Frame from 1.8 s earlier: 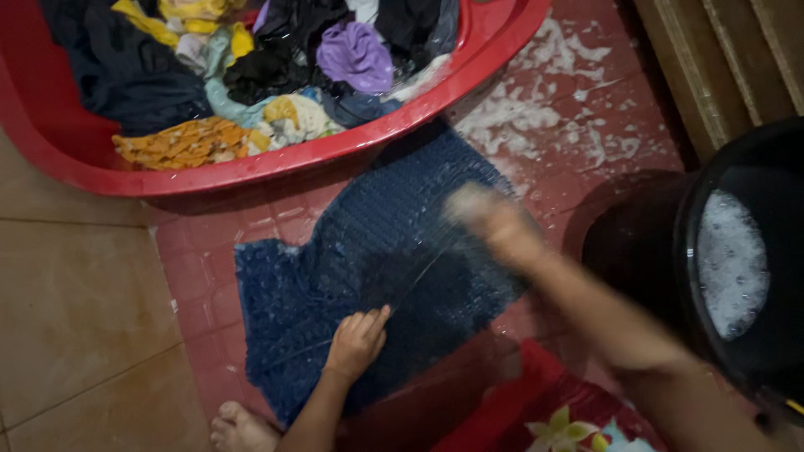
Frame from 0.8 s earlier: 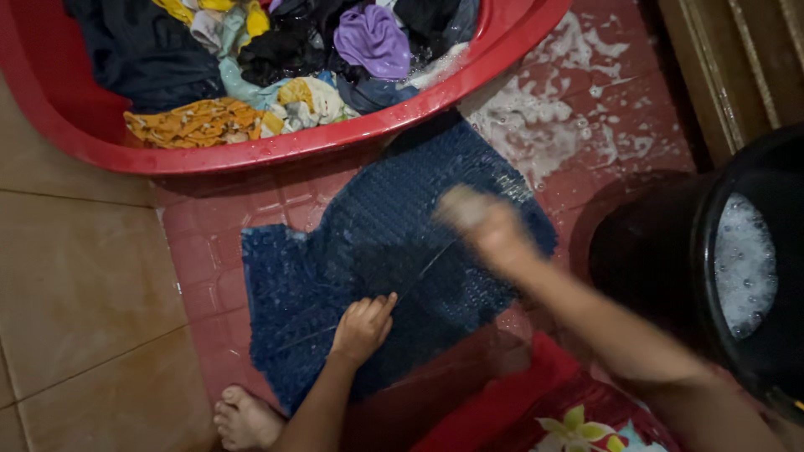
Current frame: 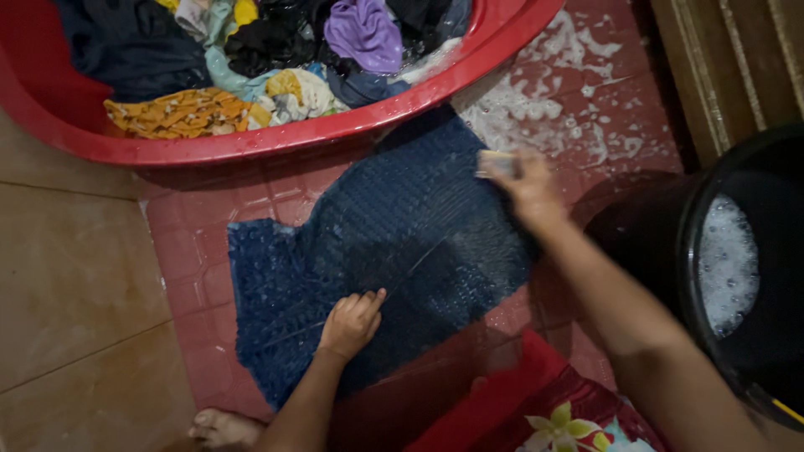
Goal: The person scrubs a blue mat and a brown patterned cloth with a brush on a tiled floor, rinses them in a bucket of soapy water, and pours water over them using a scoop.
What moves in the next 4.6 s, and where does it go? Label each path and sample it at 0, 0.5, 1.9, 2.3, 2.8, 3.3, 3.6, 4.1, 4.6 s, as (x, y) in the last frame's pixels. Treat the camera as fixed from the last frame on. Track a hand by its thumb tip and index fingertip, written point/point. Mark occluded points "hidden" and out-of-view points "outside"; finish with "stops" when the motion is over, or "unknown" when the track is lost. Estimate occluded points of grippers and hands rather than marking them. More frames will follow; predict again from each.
wooden scrub brush: (499, 166) (454, 201) (507, 174) (504, 186) (471, 173) (473, 163) (519, 161) (503, 142) (466, 143)
left hand: (377, 312)/(384, 290) (381, 312)/(387, 290) (384, 311)/(389, 288) (390, 289)/(386, 285) (391, 285)/(343, 233) (392, 295)/(333, 243) (394, 296)/(335, 243) (396, 292)/(335, 243) (400, 292)/(339, 241)
right hand: (475, 169)/(471, 164) (444, 218)/(445, 209) (517, 204)/(517, 171) (505, 217)/(500, 179) (476, 201)/(472, 172) (474, 179)/(463, 171) (508, 171)/(498, 160) (498, 160)/(492, 151) (464, 147)/(454, 135)

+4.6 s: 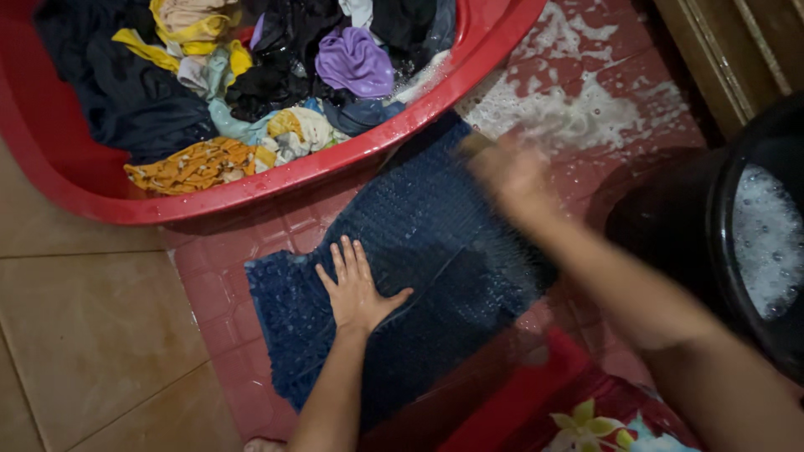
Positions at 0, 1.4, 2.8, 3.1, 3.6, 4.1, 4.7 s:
blue mat with brown dotted backing: (400, 266) (405, 255) (416, 249) (389, 255) (367, 254) (384, 249) (380, 241)
wooden scrub brush: (477, 151) (402, 181) (582, 148) (582, 148) (582, 148) (584, 152) (422, 259)
left hand: (408, 296)/(350, 243) (414, 290)/(357, 244) (386, 256)/(380, 253) (316, 223)/(310, 225) (413, 312)/(415, 282) (419, 297)/(402, 261) (420, 310)/(374, 239)
right hand: (473, 156)/(464, 143) (415, 202)/(405, 192) (532, 202)/(548, 191) (513, 158)/(524, 124) (483, 168)/(496, 159) (560, 179)/(591, 142) (446, 261)/(433, 238)

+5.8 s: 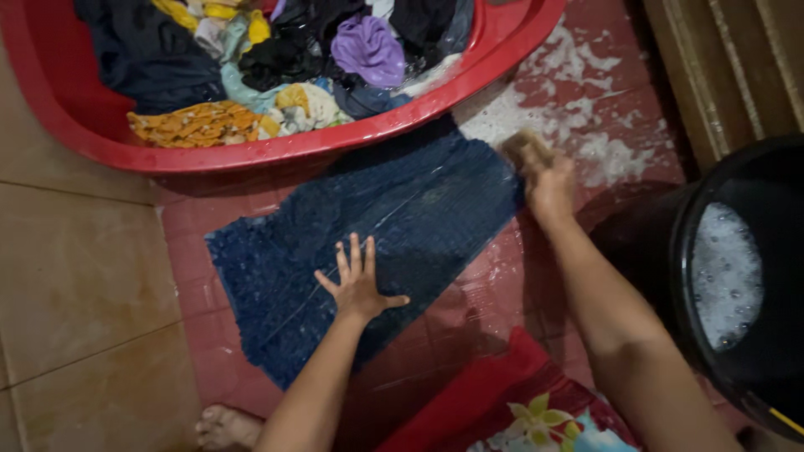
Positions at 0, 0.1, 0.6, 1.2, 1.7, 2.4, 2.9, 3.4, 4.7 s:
blue mat with brown dotted backing: (364, 245) (364, 248) (368, 247) (373, 235) (385, 244) (377, 241) (376, 239) (373, 239) (405, 249)
wooden scrub brush: (528, 151) (463, 173) (550, 152) (562, 142) (567, 151) (503, 183) (540, 163) (491, 166) (802, 299)
left hand: (407, 308)/(366, 239) (410, 308)/(367, 239) (401, 276)/(370, 233) (389, 213)/(366, 163) (391, 214)/(370, 190) (391, 307)/(400, 294) (394, 301)/(397, 292) (394, 298)/(397, 287) (362, 263)/(312, 237)
right hand: (512, 155)/(502, 150) (475, 183)/(462, 177) (545, 169)/(545, 145) (498, 221)/(512, 189) (550, 175)/(579, 144) (481, 203)/(470, 200) (515, 171)/(509, 171) (469, 196)/(466, 196) (543, 224)/(570, 207)

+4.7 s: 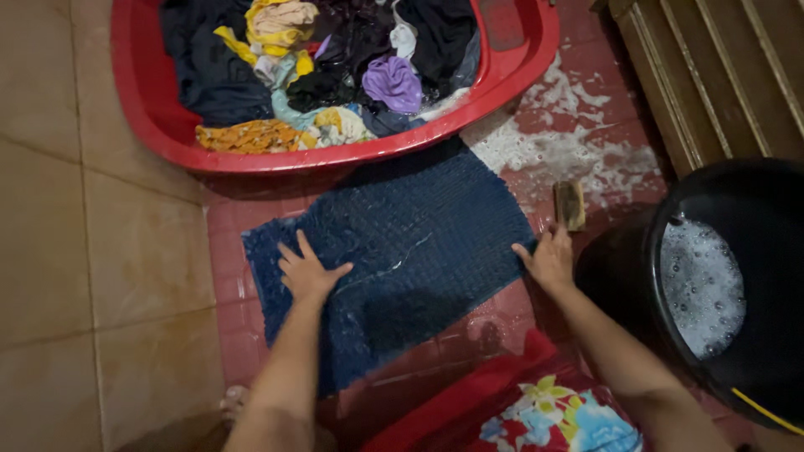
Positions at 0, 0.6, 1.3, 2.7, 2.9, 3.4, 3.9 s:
blue mat with brown dotted backing: (389, 257) (395, 279) (459, 265) (508, 246) (490, 240) (506, 249) (526, 212)
left hand: (349, 266)/(304, 236) (406, 303)/(374, 224) (458, 255)/(467, 240) (534, 161)/(524, 146) (523, 152)/(513, 142) (548, 225)/(511, 165) (548, 259)/(527, 193)
right hand: (516, 247)/(541, 233) (494, 213)/(513, 211) (588, 172)/(555, 145) (481, 237)/(481, 208) (473, 227)/(484, 202) (492, 242)/(513, 191) (542, 214)/(534, 153)

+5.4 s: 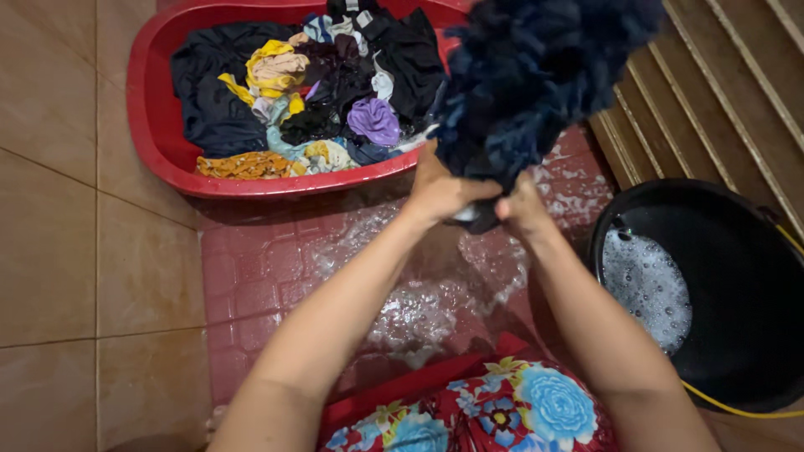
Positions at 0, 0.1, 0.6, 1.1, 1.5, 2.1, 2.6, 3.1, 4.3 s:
blue mat with brown dotted backing: (521, 94) (508, 90) (542, 89) (516, 108) (471, 165) (441, 226) (406, 205) (389, 246) (356, 216)
left hand: (498, 189)/(488, 144) (505, 178)/(486, 129) (511, 178)/(493, 142) (504, 173)/(480, 145) (431, 198)/(435, 184) (332, 228)/(336, 220) (326, 280)/(323, 279) (318, 239)/(315, 244) (245, 218)/(239, 209)
right hand: (490, 206)/(480, 160) (480, 213)/(468, 174) (462, 226)/(463, 202) (510, 205)/(478, 177) (496, 182)/(490, 171) (528, 183)/(521, 150) (498, 176)/(462, 171) (467, 196)/(463, 172) (478, 167)/(471, 149)

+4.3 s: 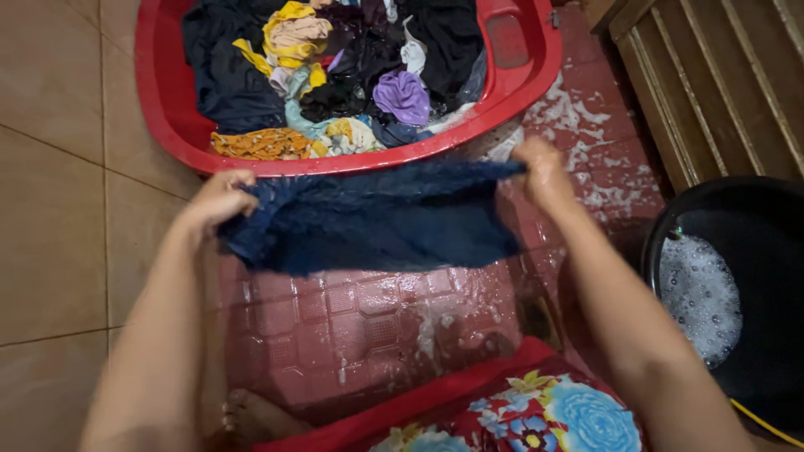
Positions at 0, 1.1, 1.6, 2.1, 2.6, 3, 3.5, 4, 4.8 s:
blue mat with brown dotted backing: (377, 220) (364, 256) (383, 280) (384, 292) (376, 270) (367, 265) (377, 262) (376, 267) (386, 273)
wooden scrub brush: (539, 316) (539, 316) (539, 316) (539, 316) (539, 316) (506, 305) (467, 224) (475, 193) (458, 174)
left hand: (255, 209)/(249, 199) (365, 345)/(374, 332) (353, 203)/(336, 202) (378, 237)/(375, 219) (391, 285)/(392, 247) (399, 305)/(393, 250) (393, 302)/(386, 267) (372, 311)/(380, 299) (379, 315)/(388, 303)
right hand: (519, 179)/(516, 158) (515, 267)/(523, 253) (492, 203)/(495, 208) (486, 234)/(481, 220) (492, 299)/(507, 282) (503, 311)/(529, 277) (478, 269)/(492, 243) (502, 231)/(497, 222) (490, 211)/(477, 207)

